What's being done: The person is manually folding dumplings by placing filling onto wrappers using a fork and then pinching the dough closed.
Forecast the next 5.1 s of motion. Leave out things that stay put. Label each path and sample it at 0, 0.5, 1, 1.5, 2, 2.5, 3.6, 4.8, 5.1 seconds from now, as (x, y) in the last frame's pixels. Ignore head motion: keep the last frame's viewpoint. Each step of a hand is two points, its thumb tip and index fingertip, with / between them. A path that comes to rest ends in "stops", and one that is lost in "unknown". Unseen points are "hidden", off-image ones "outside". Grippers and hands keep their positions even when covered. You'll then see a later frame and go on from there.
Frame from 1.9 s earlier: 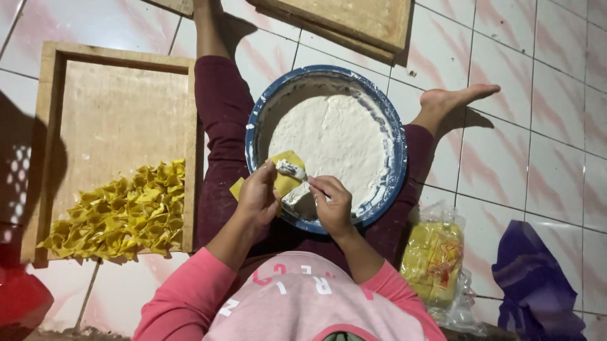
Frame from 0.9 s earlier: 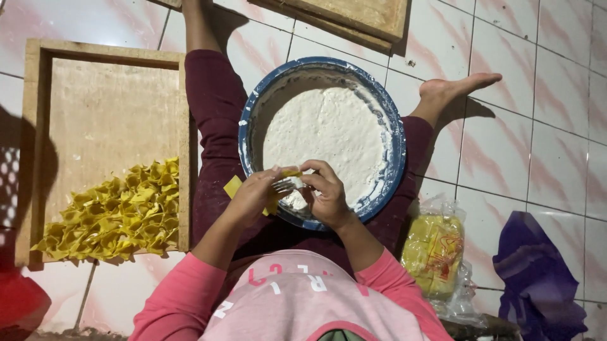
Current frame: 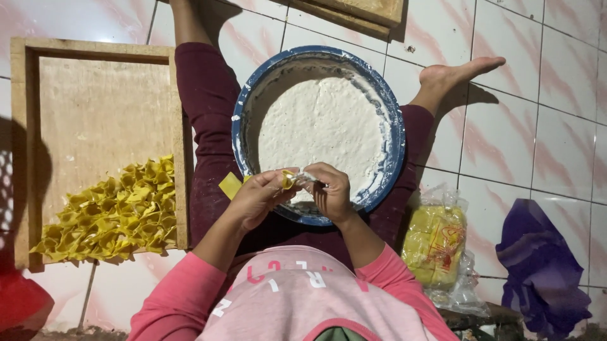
metal fork: (309, 181) (305, 189) (307, 177) (319, 170) (308, 168) (297, 171) (322, 169) (307, 192) (316, 190)
yellow dumpling wrapper: (287, 180) (287, 184) (286, 182) (294, 184) (292, 179) (292, 178) (167, 148) hidden hidden
left hand: (284, 176)/(294, 170) (290, 183)/(290, 177) (283, 179)/(288, 174) (288, 184)/(290, 176) (287, 184)/(290, 169) (293, 188)/(294, 167) (166, 146)/(163, 145) (272, 197)/(272, 194) (255, 192)/(257, 191)
right hand: (295, 179)/(298, 177) (292, 183)/(293, 182) (299, 176)/(301, 173) (307, 171)/(311, 185) (288, 183)/(295, 171) (294, 179)/(291, 179) (315, 173)/(311, 172) (318, 194)/(308, 193) (325, 194)/(320, 192)

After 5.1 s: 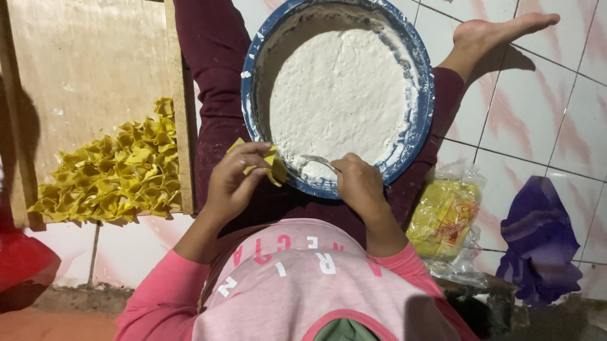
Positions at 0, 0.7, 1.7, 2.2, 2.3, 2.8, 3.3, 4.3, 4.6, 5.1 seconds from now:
metal fork: (329, 165) (311, 169) (299, 156) (315, 160) (311, 161) (306, 169) (306, 160) (295, 152) (304, 163) (301, 172)
yellow dumpling wrapper: (267, 162) (249, 152) (279, 148) (227, 134) (230, 136) (238, 139) (239, 138) (250, 142) (271, 152) (286, 168)
left hand: (266, 169)/(269, 168) (230, 142)/(242, 128) (254, 138)/(273, 128) (194, 126)/(213, 113) (199, 130)/(221, 117) (210, 130)/(229, 118) (210, 130)/(229, 118) (221, 131)/(239, 122) (242, 135)/(267, 128) (279, 149)/(297, 159)
right hand: (339, 170)/(333, 167) (317, 171)/(311, 169) (310, 165)/(302, 153) (326, 165)/(321, 161) (322, 167)/(318, 163) (314, 170)/(309, 168) (314, 166)/(310, 163) (312, 161)/(303, 153) (298, 168)/(299, 156) (295, 174)/(297, 167)

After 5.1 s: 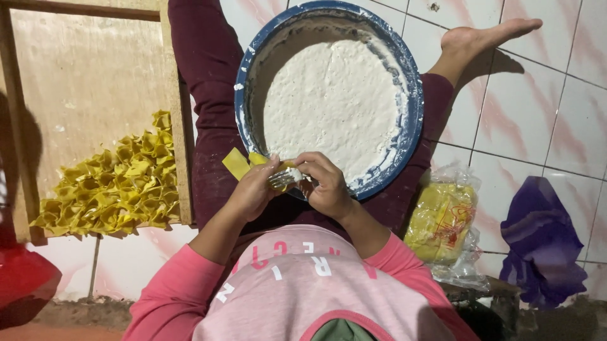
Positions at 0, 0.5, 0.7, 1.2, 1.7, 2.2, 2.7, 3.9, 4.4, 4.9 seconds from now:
metal fork: (296, 175) (298, 175) (312, 168) (308, 177) (306, 180) (315, 166) (324, 161) (316, 166) (304, 168) (333, 160)
yellow dumpling wrapper: (283, 172) (286, 181) (289, 170) (290, 179) (292, 178) (294, 173) (300, 176) (307, 169) (301, 171) (284, 172)
left hand: (275, 154)/(293, 163) (274, 152)/(294, 155) (278, 166)/(294, 155) (291, 176)/(295, 168) (293, 175)/(297, 169) (282, 171)/(288, 164) (292, 176)/(294, 167) (301, 179)/(305, 165) (297, 180)/(296, 162) (290, 176)/(291, 161)
right hand: (290, 177)/(292, 170) (293, 177)/(292, 169) (298, 170)/(300, 166) (298, 181)/(296, 169) (294, 179)/(294, 166) (310, 169)/(308, 167) (311, 161)/(311, 171) (314, 169)/(311, 163) (307, 166)/(301, 165) (322, 164)/(316, 157)

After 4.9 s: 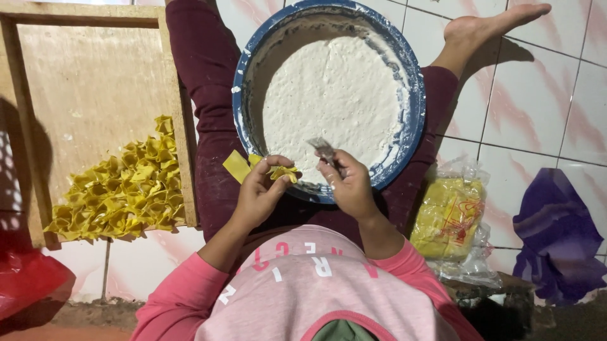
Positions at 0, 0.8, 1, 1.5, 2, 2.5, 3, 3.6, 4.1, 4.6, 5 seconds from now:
metal fork: (331, 160) (321, 163) (319, 163) (319, 163) (317, 164) (319, 163) (296, 168) (306, 172) (317, 160) (316, 167) (334, 183)
yellow dumpling wrapper: (283, 173) (145, 160) (137, 143) (150, 131) hidden hidden hidden hidden hidden hidden hidden
yellow dumpling wrapper: (237, 166) (237, 166) (237, 166) (237, 166) (243, 175) (239, 173) (280, 168) (286, 179) (252, 168) (225, 163) (228, 163)
left hand: (289, 178)/(290, 162) (160, 152)/(153, 154) (138, 145)/(132, 143) (153, 135)/(151, 136) (246, 170)/(234, 150) (232, 173)/(231, 166) (287, 188)/(287, 189) (279, 177)/(278, 161) (258, 170)/(249, 163) (229, 165)/(221, 155) (230, 165)/(224, 155)
right hand: (320, 165)/(313, 158) (314, 167)/(310, 160) (313, 167)/(309, 160) (312, 166)/(309, 159) (311, 168)/(307, 161) (312, 167)/(307, 160) (285, 176)/(289, 177) (294, 175)/(299, 180) (311, 167)/(308, 161) (333, 171)/(321, 166) (347, 184)/(336, 183)

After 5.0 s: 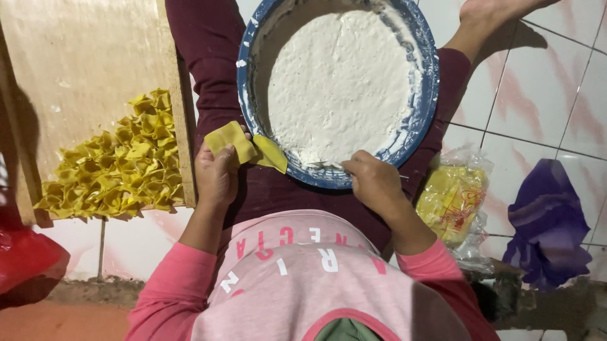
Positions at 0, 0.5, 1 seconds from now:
right hand: (356, 169)/(344, 169) (351, 171)/(344, 169) (344, 172)/(340, 170)

